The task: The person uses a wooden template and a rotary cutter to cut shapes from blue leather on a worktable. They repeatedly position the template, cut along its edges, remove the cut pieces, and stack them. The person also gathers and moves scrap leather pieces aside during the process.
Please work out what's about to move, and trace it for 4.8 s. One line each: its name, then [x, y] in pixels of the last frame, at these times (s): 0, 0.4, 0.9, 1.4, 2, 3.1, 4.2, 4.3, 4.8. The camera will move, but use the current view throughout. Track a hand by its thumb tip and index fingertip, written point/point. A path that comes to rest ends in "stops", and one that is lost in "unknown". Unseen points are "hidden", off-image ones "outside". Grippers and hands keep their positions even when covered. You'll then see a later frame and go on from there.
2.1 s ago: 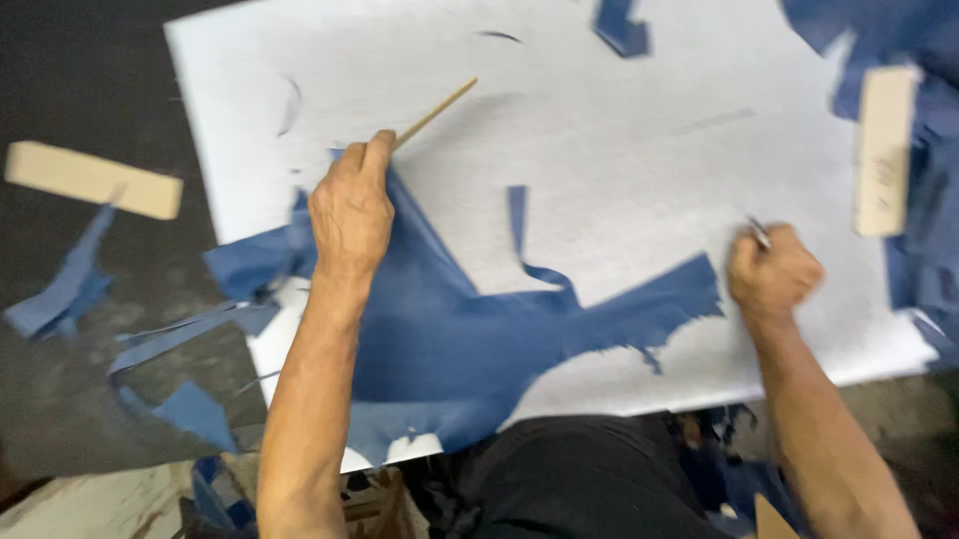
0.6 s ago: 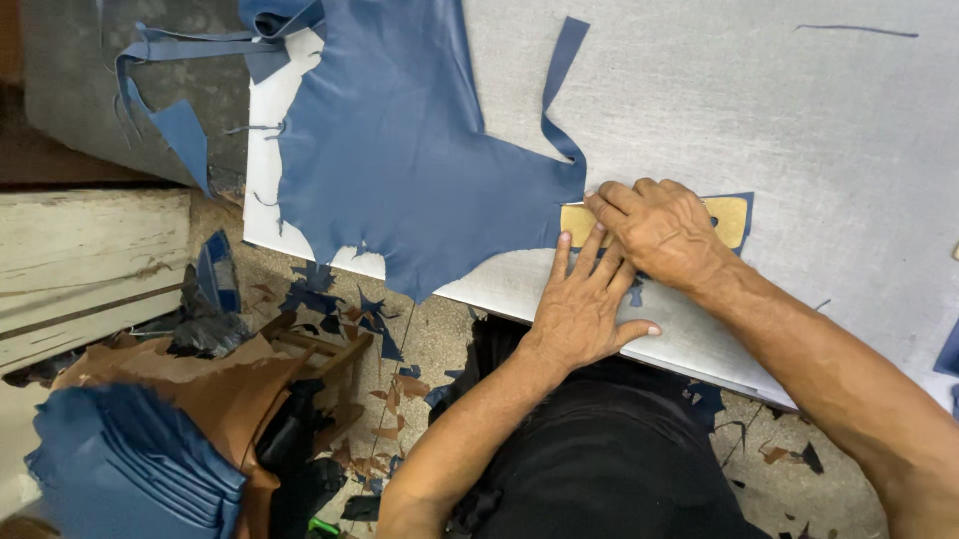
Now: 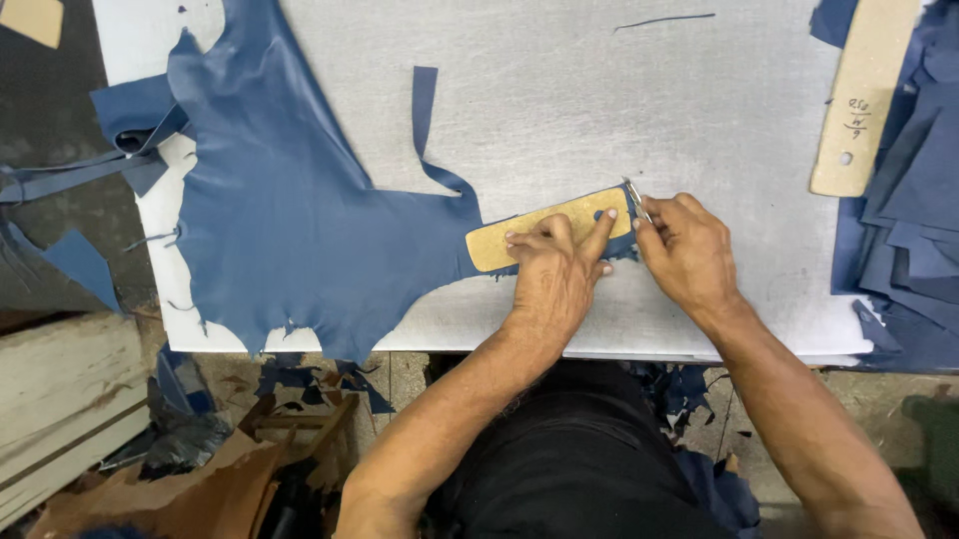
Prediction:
wooden template with hole: [547, 229] [555, 239] [589, 235] [585, 233] [569, 210] [535, 55] stops
metal cutting knife: [637, 202] [652, 292] [480, 279] [513, 281] [666, 235] [730, 99] [229, 217] [186, 216] [353, 175]
irregular blue leather hide: [292, 210] [292, 210] [292, 210] [292, 210] [292, 210] [419, 185] [274, 280] [278, 270] [156, 346]
left hand: [609, 268]/[607, 208] [581, 257]/[607, 214] [544, 220]/[592, 208] [540, 233]/[590, 211] [523, 218]/[563, 176] [421, 198]/[425, 172] [279, 374]/[269, 351] [285, 379]/[282, 353] [57, 413]/[55, 392]
right hand: [647, 230]/[650, 207] [651, 298]/[656, 277] [480, 276]/[483, 263] [530, 302]/[515, 279] [679, 254]/[683, 231] [732, 139]/[749, 118] [243, 222]/[210, 188] [208, 206]/[161, 187] [363, 175]/[336, 158]

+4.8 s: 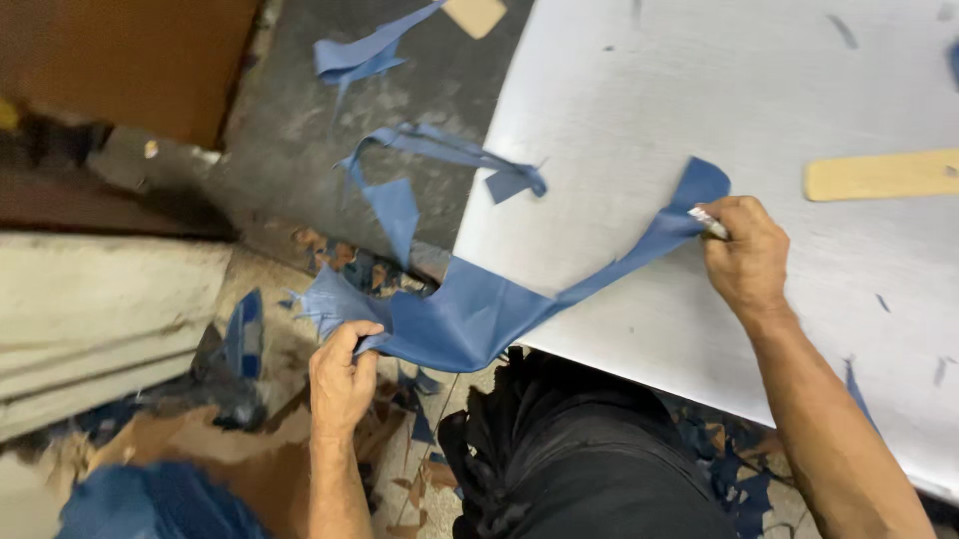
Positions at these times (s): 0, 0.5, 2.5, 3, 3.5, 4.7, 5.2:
wooden template with hole: [884, 175] [884, 175] [884, 175] [884, 175] [851, 178] [747, 293] [738, 281]
metal cutting knife: [709, 223] [887, 459] hidden [865, 245] [897, 178] [821, 281] [903, 450]
irregular blue leather hide: [479, 314] [550, 270] [785, 317] [668, 305] [625, 246] [614, 233] [608, 188]
left hand: [362, 345]/[370, 326] [552, 208]/[537, 193] [708, 273]/[678, 269] [598, 265]/[582, 269] [637, 255]/[614, 196] [639, 293]/[632, 238] [748, 351]/[766, 292]
right hand: [716, 226]/[704, 205] [886, 452]/[908, 426] unknown

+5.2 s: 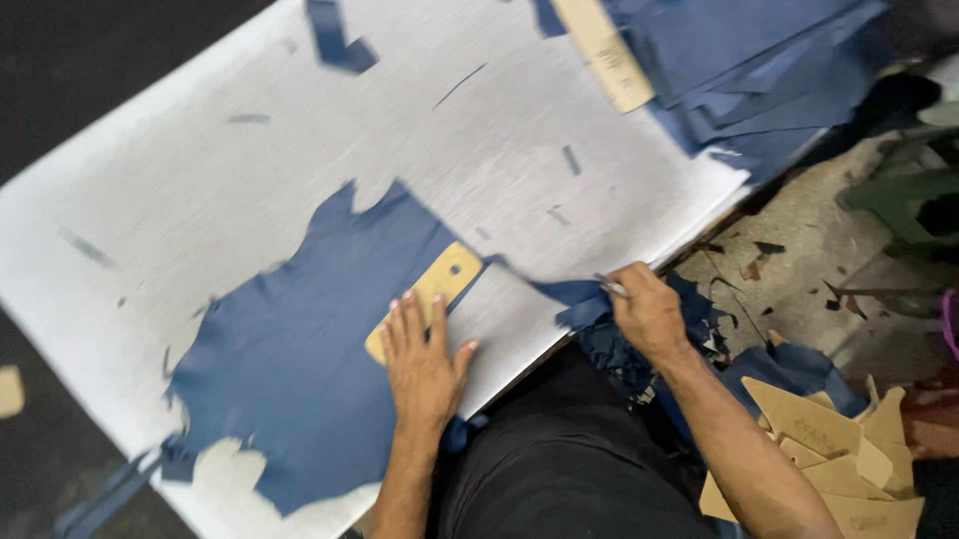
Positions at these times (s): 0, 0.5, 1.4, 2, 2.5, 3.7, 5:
metal cutting knife: [613, 286] [679, 145] [688, 139] stops
stack of blue leather pieces: [749, 67] [749, 67] [737, 27] [748, 56] [741, 43] [739, 48] [738, 37]
left hand: [471, 347]/[433, 303] [539, 238]/[519, 211] [801, 94]/[779, 22] outside outside [729, 3]/outside [745, 3]/outside
right hand: [615, 279]/[616, 274] [702, 172]/[711, 136] [830, 93]/[840, 81] [828, 89]/[823, 91] [817, 76]/[804, 76] [799, 92]/[832, 54] [842, 20]/[843, 6]

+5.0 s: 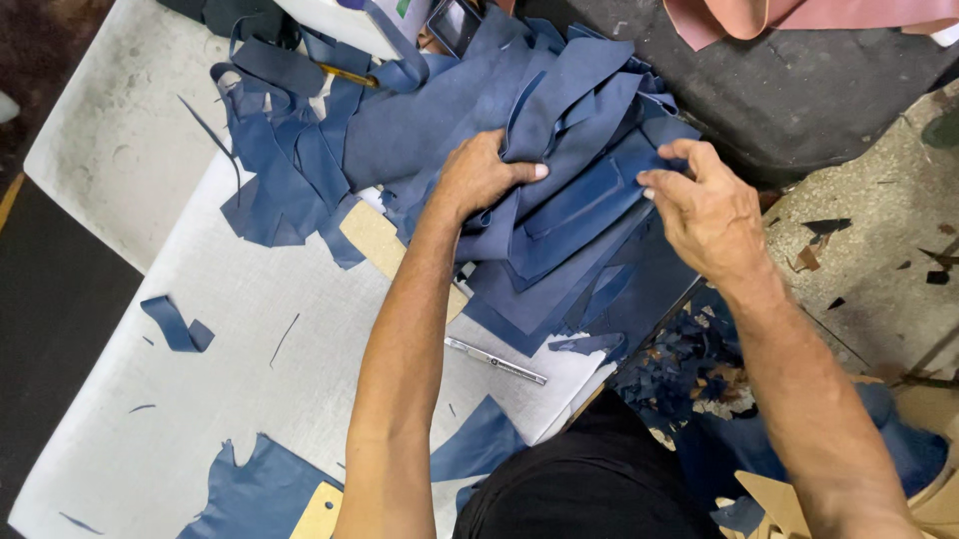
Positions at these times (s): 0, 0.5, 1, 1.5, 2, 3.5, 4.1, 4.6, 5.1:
stack of blue leather pieces: [562, 195] [561, 197] [567, 197] [550, 185] [567, 181] [568, 183] [584, 184] stops
left hand: [543, 175]/[525, 148] [564, 196]/[521, 149] [552, 190]/[526, 150] [565, 206]/[530, 165] [526, 188]/[515, 157] [554, 180]/[527, 148] [574, 211]/[529, 170] [564, 217]/[528, 173] [554, 205]/[532, 163]
right hand: [652, 187]/[646, 173] [612, 123]/[621, 118] [654, 219]/[645, 197] [646, 161]/[654, 146] [633, 225]/[628, 200] [668, 220]/[671, 208] [540, 302]/[556, 269] [611, 326]/[615, 295] [588, 268]/[591, 276]

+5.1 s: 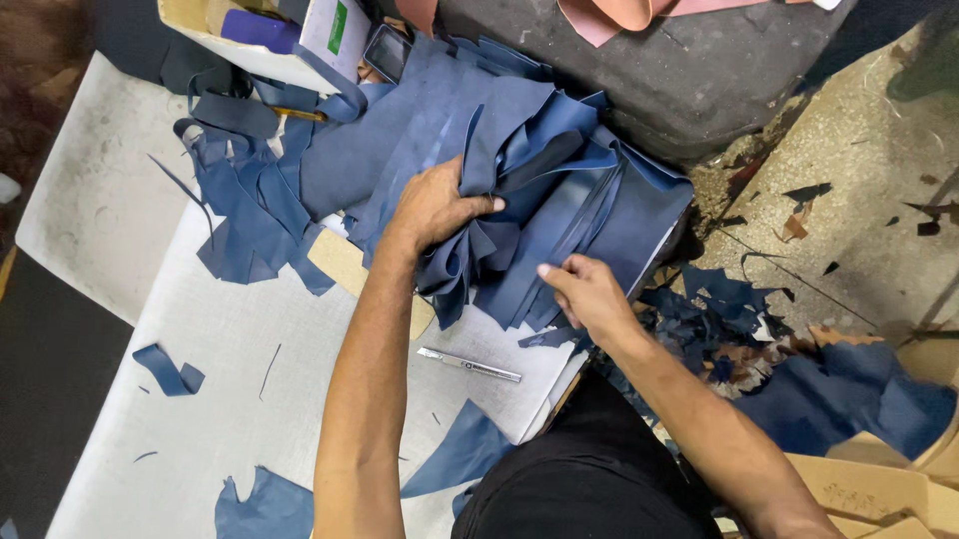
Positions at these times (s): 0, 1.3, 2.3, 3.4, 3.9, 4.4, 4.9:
stack of blue leather pieces: [524, 187] [506, 194] [458, 170] outside outside [60, 459] [62, 467]
left hand: [499, 212]/[476, 176] [555, 276]/[520, 208] [498, 230]/[483, 179] outside outside outside/[39, 538] outside
right hand: [544, 267]/[551, 275] [666, 218]/[696, 195] [613, 207]/[599, 195] [334, 484]/[316, 466] [158, 483]/[159, 463] [92, 422]/[113, 403] [328, 422]/[325, 397]

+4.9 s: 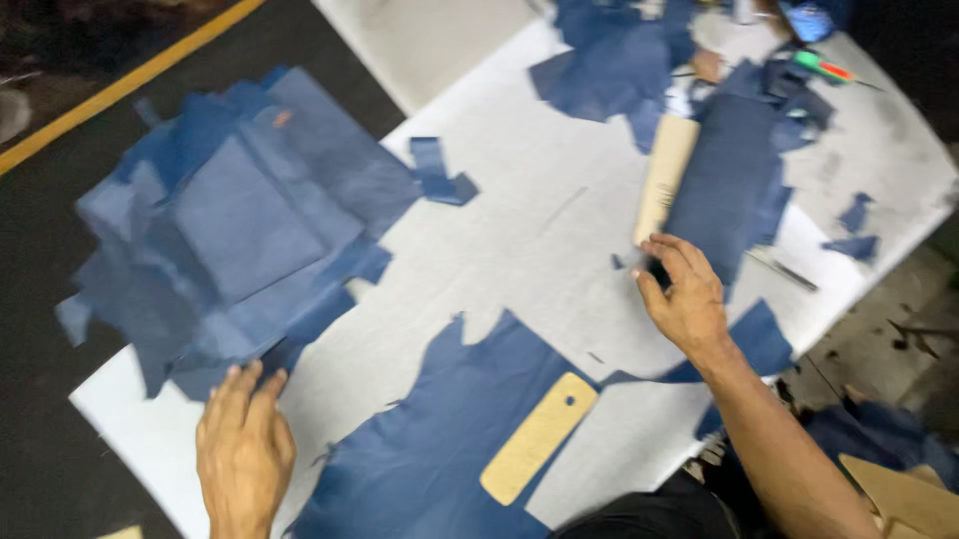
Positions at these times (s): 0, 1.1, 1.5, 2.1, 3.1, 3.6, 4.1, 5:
wide blue leather panels with curved edge: [727, 180] [677, 201] [591, 261] [442, 75] [448, 120] stops
crumpled blue leather scrap: hidden [732, 220] [813, 152] [833, 157] stops
rectangular blue leather strip: hidden hidden hidden [623, 76] [659, 235] [660, 243] [587, 251] [596, 221]
rectangular blue leather strip: hidden hidden hidden hidden [650, 119] [650, 119] [650, 119] [621, 255]
left hand: [273, 408]/[279, 373] [647, 224]/[638, 221] [568, 291]/[554, 282] [448, 134]/[389, 109] [568, 249]/[561, 251] [663, 295]/[645, 301] [550, 313]/[542, 330] [635, 231]/[628, 229]
right hand: [636, 277]/[645, 249] [778, 212]/[771, 192] [818, 162]/[834, 128] [640, 120]/[624, 116] [704, 310]/[682, 301] [661, 195]/[657, 180] [614, 199]/[616, 191] [612, 138]/[600, 120]

